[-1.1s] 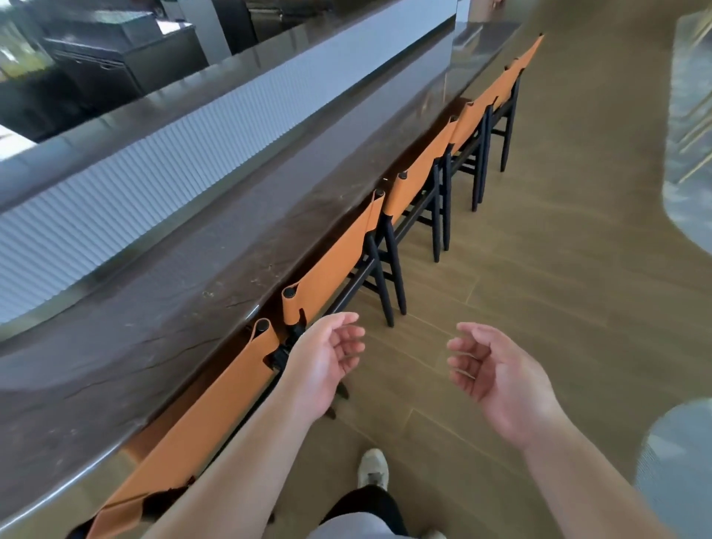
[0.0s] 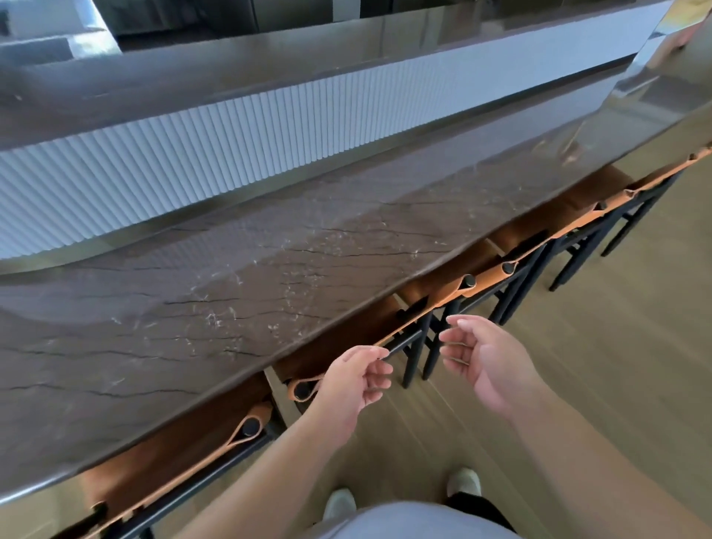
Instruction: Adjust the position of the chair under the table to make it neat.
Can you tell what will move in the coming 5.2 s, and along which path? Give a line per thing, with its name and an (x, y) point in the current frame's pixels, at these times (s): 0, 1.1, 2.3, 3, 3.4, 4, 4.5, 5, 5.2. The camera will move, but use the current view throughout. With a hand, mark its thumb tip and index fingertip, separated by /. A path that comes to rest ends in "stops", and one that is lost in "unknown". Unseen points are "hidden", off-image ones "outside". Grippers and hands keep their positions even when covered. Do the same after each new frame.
orange leather chair with black frame: (384, 339) (384, 339) (487, 275) (484, 278) (482, 277) (484, 276) (505, 262) stops
orange leather chair with black frame: (178, 472) (178, 472) (178, 472) (178, 472) (178, 472) (178, 472) (336, 369) (344, 369) (345, 369)
left hand: (380, 357)/(386, 356) (508, 272)/(519, 268) (514, 275)/(505, 264) (501, 267)/(494, 266) (499, 268)/(491, 264) (509, 266)/(494, 260) (474, 285)/(458, 277) (474, 282)/(459, 283) (475, 282)/(460, 285)
right hand: (458, 325)/(444, 321) (537, 252)/(527, 252) (593, 210)/(580, 205) (595, 217)/(580, 218) (592, 218)/(585, 217) (587, 212)/(575, 216) (517, 260)/(501, 253) (501, 273)/(492, 270) (505, 278)/(497, 271)

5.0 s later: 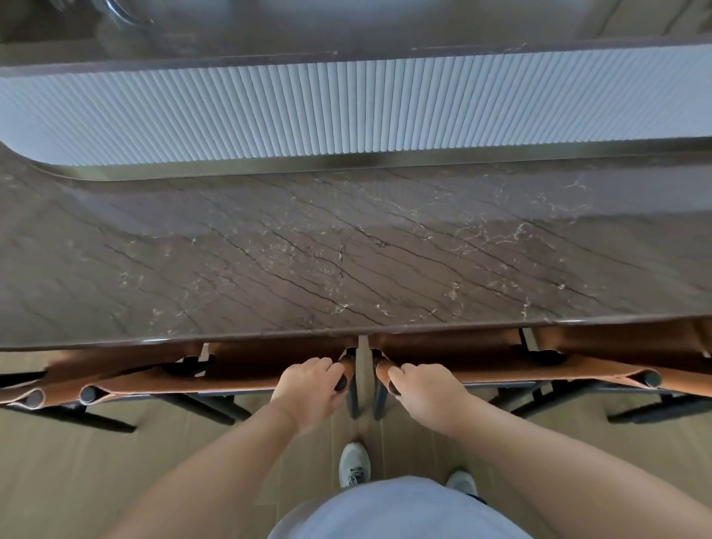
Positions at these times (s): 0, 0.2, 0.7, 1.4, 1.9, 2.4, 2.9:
orange leather chair with black frame: (495, 372) (489, 371) (489, 373) (548, 381) (571, 377) (572, 371) (574, 372)
orange leather chair with black frame: (673, 372) (673, 372) (673, 372) (673, 372) outside (707, 377) (707, 377)
left hand: (346, 385)/(339, 373) (347, 386)/(337, 377) (355, 388)/(348, 371) (629, 402)/(613, 379) (651, 390)/(645, 372) (636, 381)/(624, 371) (644, 383)/(633, 371)
right hand: (404, 391)/(399, 380) (404, 400)/(400, 386) (395, 386)/(389, 371) (651, 394)/(635, 370) outside outside/(710, 387) outside/(711, 383)

